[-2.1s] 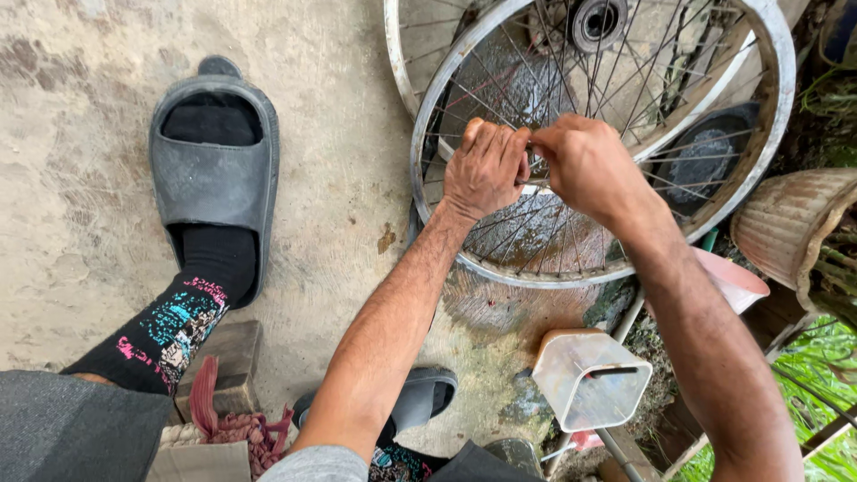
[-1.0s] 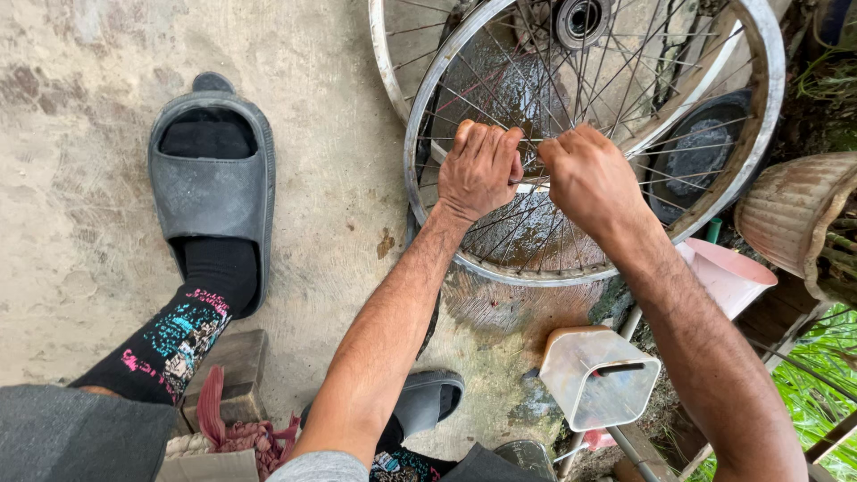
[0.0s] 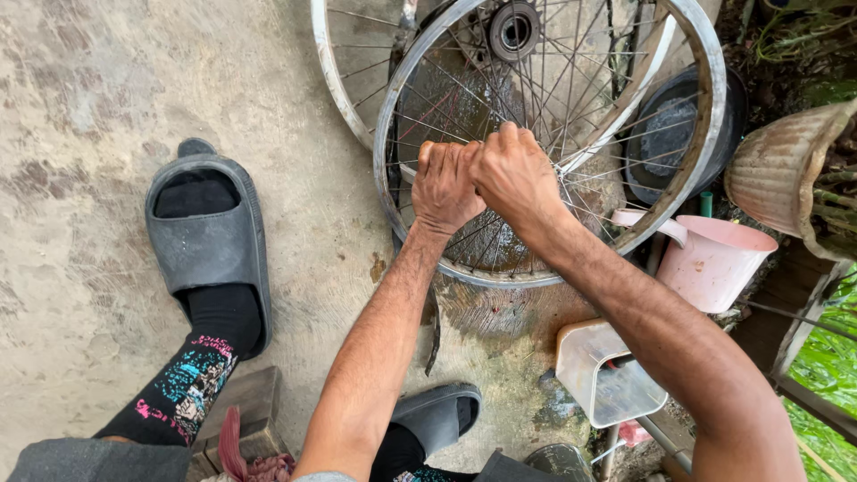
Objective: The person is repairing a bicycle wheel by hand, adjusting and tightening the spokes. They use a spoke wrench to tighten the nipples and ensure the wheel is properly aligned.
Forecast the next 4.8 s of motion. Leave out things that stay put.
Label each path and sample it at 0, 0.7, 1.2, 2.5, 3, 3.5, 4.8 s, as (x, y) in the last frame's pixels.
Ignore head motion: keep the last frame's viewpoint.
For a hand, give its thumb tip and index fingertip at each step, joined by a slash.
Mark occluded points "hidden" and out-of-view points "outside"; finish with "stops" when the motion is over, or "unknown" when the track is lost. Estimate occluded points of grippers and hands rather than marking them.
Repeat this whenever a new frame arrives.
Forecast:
small dark hand tool: hidden hidden (536, 166) (509, 144) (497, 153) (485, 162) hidden
left hand: (488, 172)/(471, 147) (490, 175)/(467, 156) (478, 169)/(474, 153) (477, 172)/(466, 154) (476, 168)/(469, 147) (476, 170)/(467, 153) (567, 390)/(574, 376)
right hand: (494, 162)/(501, 155) (489, 173)/(494, 166) (550, 162)/(553, 168) (515, 142)/(506, 141) (497, 153)/(493, 164) (496, 162)/(492, 157) (578, 403)/(579, 397)

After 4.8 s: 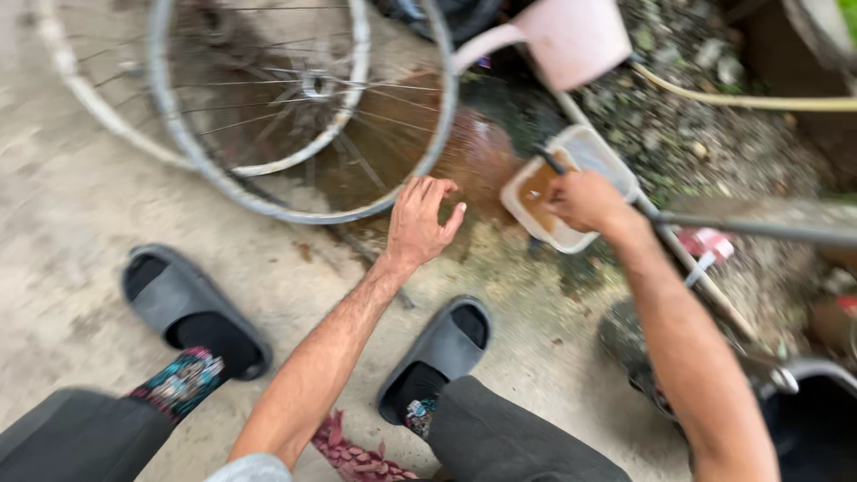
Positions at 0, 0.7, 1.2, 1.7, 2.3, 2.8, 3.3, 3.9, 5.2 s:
silver spoked bicycle wheel: (303, 74) (303, 74) (303, 74) (226, 88) (268, 109) (296, 129) (303, 119) (297, 118) (304, 113)
small dark hand tool: hidden hidden (343, 127) (265, 108) (296, 161) (295, 192) (240, 122) (243, 141) hidden
black rubber rim strip: (225, 226) (225, 226) (225, 226) (225, 226) (163, 129) (183, 141) stops
left hand: (459, 208)/(450, 193) (457, 196)/(441, 183) (320, 156)/(287, 153) (301, 153)/(241, 152) (263, 183)/(210, 145) (263, 163)/(234, 139) (271, 149)/(249, 143) (263, 146)/(248, 145) (264, 142)/(252, 144)
right hand: (547, 207)/(549, 203) (505, 195)/(506, 193) (340, 129)/(342, 122) (267, 110)/(269, 101) (295, 164)/(296, 161) (294, 197)/(296, 192) (240, 123)/(241, 116) (248, 140)/(246, 136) (275, 129)/(274, 139)

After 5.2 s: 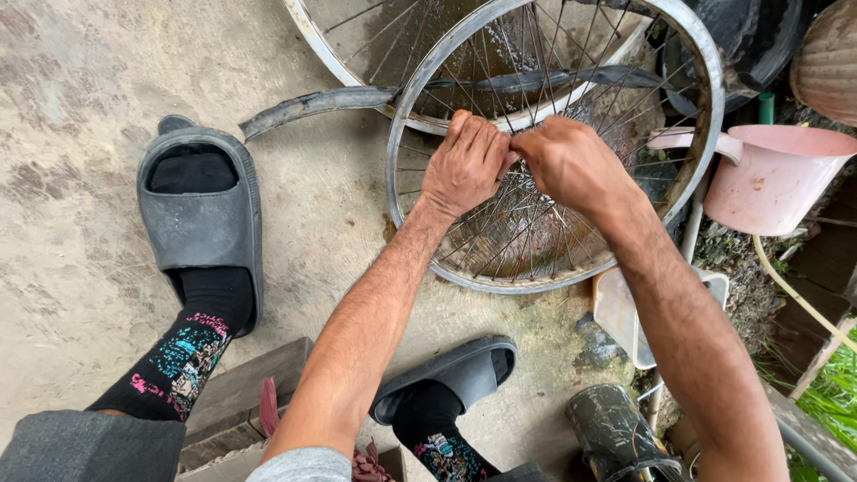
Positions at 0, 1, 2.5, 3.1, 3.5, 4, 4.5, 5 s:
small dark hand tool: hidden (522, 147) (522, 158) (516, 158) (509, 133) (518, 142) (527, 151) (535, 159)
right hand: (532, 143)/(517, 145) (524, 147)/(524, 141) (521, 148)/(513, 151) (526, 147)/(512, 154) (517, 135)/(518, 126) (523, 146)/(513, 141) (528, 142)/(523, 144) (563, 153)/(554, 168)

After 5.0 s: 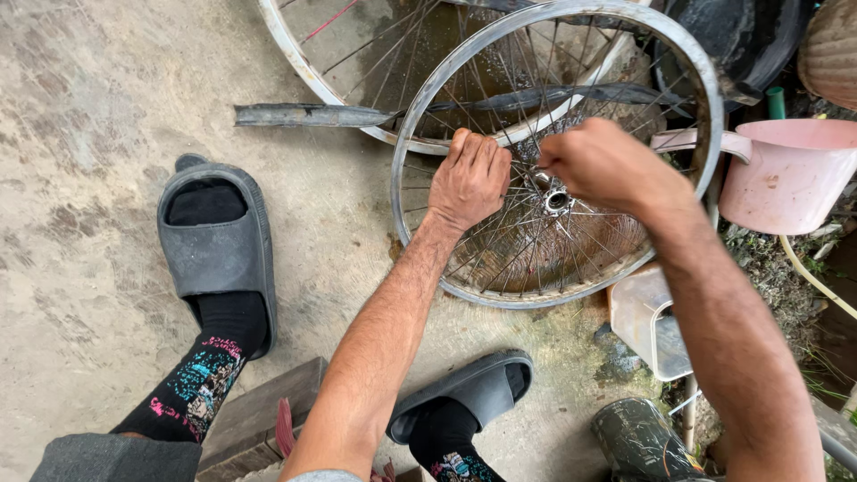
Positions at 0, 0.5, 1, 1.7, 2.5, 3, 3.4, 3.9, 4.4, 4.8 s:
small dark hand tool: (538, 167) (523, 162) (526, 170) hidden hidden (540, 187) (550, 178) (563, 166) (528, 168) (518, 162)
left hand: (504, 155)/(496, 154) (504, 155)/(496, 156) (501, 156)/(494, 155) (501, 162)/(496, 158) (501, 165)/(495, 158) (503, 164)/(498, 160) (504, 166)/(501, 159) (512, 166)/(522, 126) (513, 159)/(510, 139) (513, 162)/(507, 144)
right hand: (566, 160)/(558, 175) (524, 165)/(520, 158) (528, 170)/(523, 166) (525, 172)/(527, 164) (517, 190)/(523, 178) (545, 196)/(546, 188) (528, 177)/(532, 169) (563, 166)/(567, 161) (531, 176)/(534, 165) (539, 180)/(530, 167)

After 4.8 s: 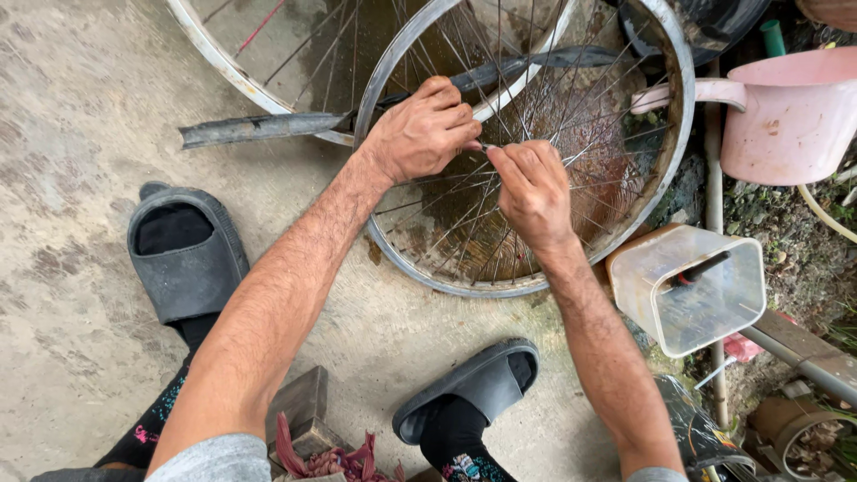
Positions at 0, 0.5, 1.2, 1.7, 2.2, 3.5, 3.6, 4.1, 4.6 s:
silver spoked bicycle wheel: (525, 131) (525, 138) (524, 154) stops
small dark hand tool: (486, 149) (552, 169) (537, 195) (547, 194) (530, 212) (553, 205) (555, 198) (557, 205) (555, 196)
left hand: (481, 150)/(471, 133) (481, 154)/(476, 129) (500, 208)/(473, 189) (506, 219)/(473, 190) stops
right hand: (512, 163)/(498, 152) (550, 172)/(548, 166) (539, 199)/(542, 196) (546, 199)/(550, 199) (528, 216)/(535, 215) (552, 211)/(561, 208) (555, 202)/(563, 200) (554, 210)/(562, 206) (555, 195)/(562, 190)

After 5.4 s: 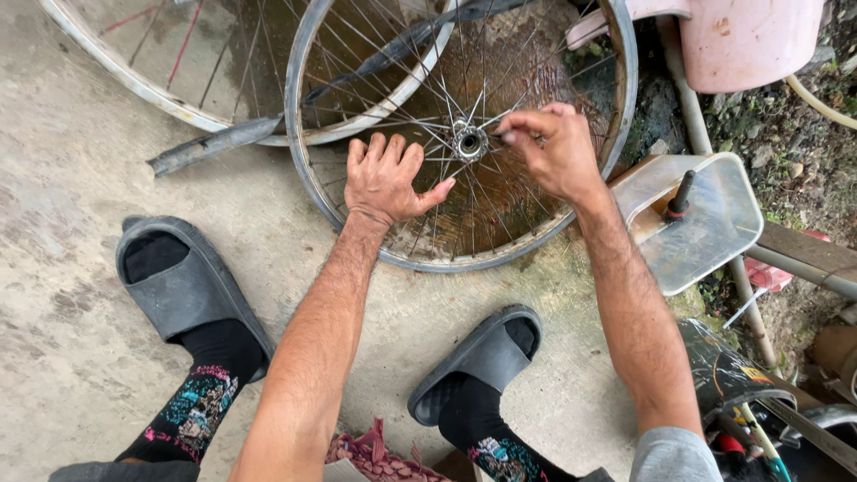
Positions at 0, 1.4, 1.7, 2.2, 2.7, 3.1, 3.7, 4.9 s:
small dark hand tool: (501, 135) (492, 131) (488, 130) (494, 131) (494, 122) (494, 115) (489, 126) (489, 121)
right hand: (505, 134)/(500, 135) (502, 129)/(496, 128) (498, 131)/(498, 132) (503, 132)/(500, 121) (509, 122)/(503, 118) (510, 112)/(496, 112) (500, 124)/(492, 130) (500, 114)/(496, 105)

